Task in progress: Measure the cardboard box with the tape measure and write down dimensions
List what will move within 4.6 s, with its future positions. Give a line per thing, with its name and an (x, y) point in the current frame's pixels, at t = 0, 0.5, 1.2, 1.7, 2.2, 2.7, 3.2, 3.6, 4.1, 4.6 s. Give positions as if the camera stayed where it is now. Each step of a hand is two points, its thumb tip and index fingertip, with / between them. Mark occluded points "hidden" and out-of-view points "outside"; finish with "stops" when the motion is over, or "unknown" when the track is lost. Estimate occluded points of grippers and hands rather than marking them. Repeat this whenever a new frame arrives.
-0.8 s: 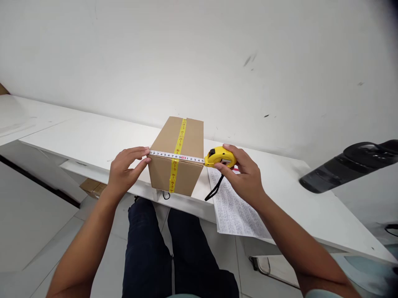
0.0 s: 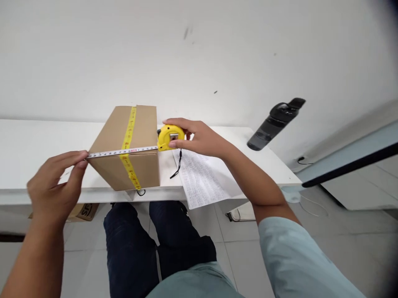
cardboard box with yellow tape: (126, 147) (126, 147) (118, 159) (121, 158) stops
yellow tape measure: (171, 137) (177, 192) (200, 142) (144, 191) (165, 152) (165, 181) (186, 123) (177, 125) (177, 124) (167, 197)
right hand: (169, 145)/(161, 125) (181, 201)/(171, 169) (198, 153)/(202, 132) (145, 203)/(131, 169) (167, 155)/(162, 134) (170, 183)/(160, 160) (191, 124)/(191, 112) (183, 127)/(182, 115) (184, 126)/(182, 113) (176, 198)/(164, 169)

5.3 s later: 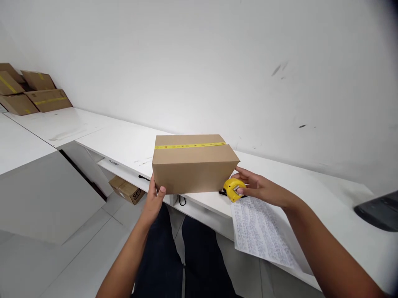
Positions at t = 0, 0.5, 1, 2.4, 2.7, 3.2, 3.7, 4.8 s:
cardboard box with yellow tape: (193, 163) (198, 146) (200, 157) (196, 164) stops
yellow tape measure: (234, 189) (223, 199) (241, 192) (266, 160) (257, 160) (263, 163) (288, 188) (261, 206)
red and black pen: (259, 180) (259, 180) (259, 180) (259, 180) (259, 180) (259, 180) (259, 180) (307, 181)
right hand: (235, 187)/(225, 169) (226, 200)/(219, 189) (244, 193)/(233, 177) (266, 167)/(272, 152) (258, 165)/(261, 151) (266, 169)/(269, 154) (290, 198)/(308, 172) (291, 178)/(278, 181)

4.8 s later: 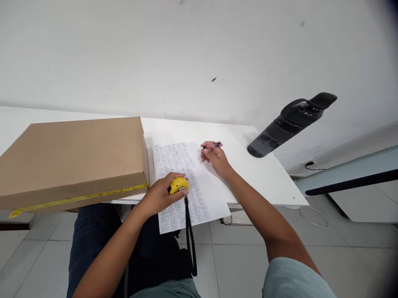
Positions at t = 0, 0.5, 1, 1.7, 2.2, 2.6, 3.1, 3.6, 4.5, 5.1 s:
yellow tape measure: (178, 186) (180, 187) (181, 188) (180, 188) (181, 188) (181, 189) (182, 189) (188, 198) (83, 271) (151, 163)
red and black pen: (212, 146) (213, 156) (212, 159) (213, 158) (214, 158) (214, 157) (214, 156) (219, 167) (181, 175) (181, 175)
left hand: (187, 190)/(185, 177) (187, 193)/(187, 180) (188, 194)/(189, 181) (188, 194)/(189, 181) (188, 195)/(189, 181) (188, 195)/(189, 181) (190, 195)/(190, 181) (194, 210)/(185, 186) outside/(59, 292) outside
right hand: (201, 147)/(196, 150) (194, 154)/(200, 166) (192, 158)/(200, 168) (193, 158)/(201, 168) (194, 158)/(203, 167) (194, 157)/(205, 167) (196, 158)/(204, 167) (200, 163)/(204, 170) outside/(90, 255) (164, 165)/(172, 143)

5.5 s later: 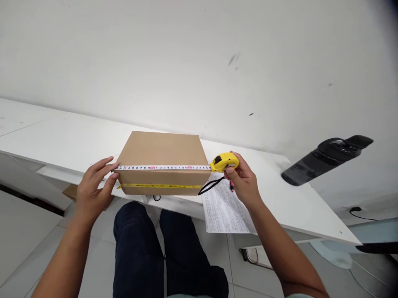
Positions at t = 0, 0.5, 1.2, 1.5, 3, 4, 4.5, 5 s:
cardboard box with yellow tape: (162, 163) (162, 163) (161, 157) (171, 167) stops
yellow tape measure: (225, 162) (203, 239) (191, 178) (197, 187) (205, 219) (221, 177) (216, 209) (208, 131)
left hand: (116, 173)/(117, 164) (167, 242)/(177, 247) (136, 197)/(131, 170) (154, 216)/(146, 202) unknown
right hand: (226, 166)/(228, 152) (209, 252)/(210, 219) (190, 182)/(198, 162) (197, 192)/(200, 163) (211, 238)/(211, 207) (220, 184)/(223, 163) (223, 214)/(218, 193) (207, 126)/(205, 127)

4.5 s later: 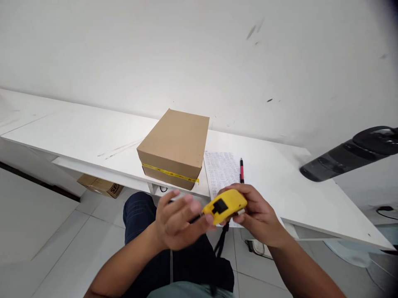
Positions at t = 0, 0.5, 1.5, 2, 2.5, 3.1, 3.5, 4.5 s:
cardboard box with yellow tape: (175, 149) (175, 149) (177, 169) (175, 139) stops
yellow tape measure: (225, 206) (216, 121) (230, 195) (234, 208) (251, 181) (239, 156) (240, 156) (246, 216)
left hand: (202, 220)/(206, 221) (173, 194)/(152, 179) unknown
right hand: (232, 212)/(227, 189) (215, 116)/(213, 117) (226, 201)/(228, 188) (264, 243)/(229, 200) (257, 191)/(253, 163) (241, 163)/(240, 141) (244, 163)/(243, 142) (260, 221)/(244, 202)

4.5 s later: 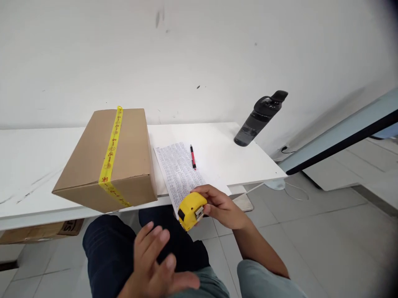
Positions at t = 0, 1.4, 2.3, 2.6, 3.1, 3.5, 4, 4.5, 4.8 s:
yellow tape measure: (192, 210) (182, 184) (183, 183) (182, 184) (183, 184) (182, 184) (181, 183) (164, 230) (134, 242)
red and black pen: (193, 157) (208, 149) (207, 149) (207, 148) (207, 148) (207, 147) (205, 147) (174, 176) (174, 176)
left hand: (198, 285)/(169, 246) (186, 183)/(182, 175) (187, 184)/(182, 176) (186, 185)/(182, 176) (187, 185)/(182, 176) (187, 185)/(182, 176) (186, 184)/(182, 176) (177, 248)/(157, 218) (150, 265)/(124, 232)
right hand: (202, 212)/(189, 196) (192, 152)/(200, 161) (195, 154)/(199, 162) (195, 154)/(200, 162) (196, 153)/(200, 161) (196, 152)/(202, 160) (195, 151)/(201, 159) (182, 160)/(182, 145) (140, 262)/(131, 220)

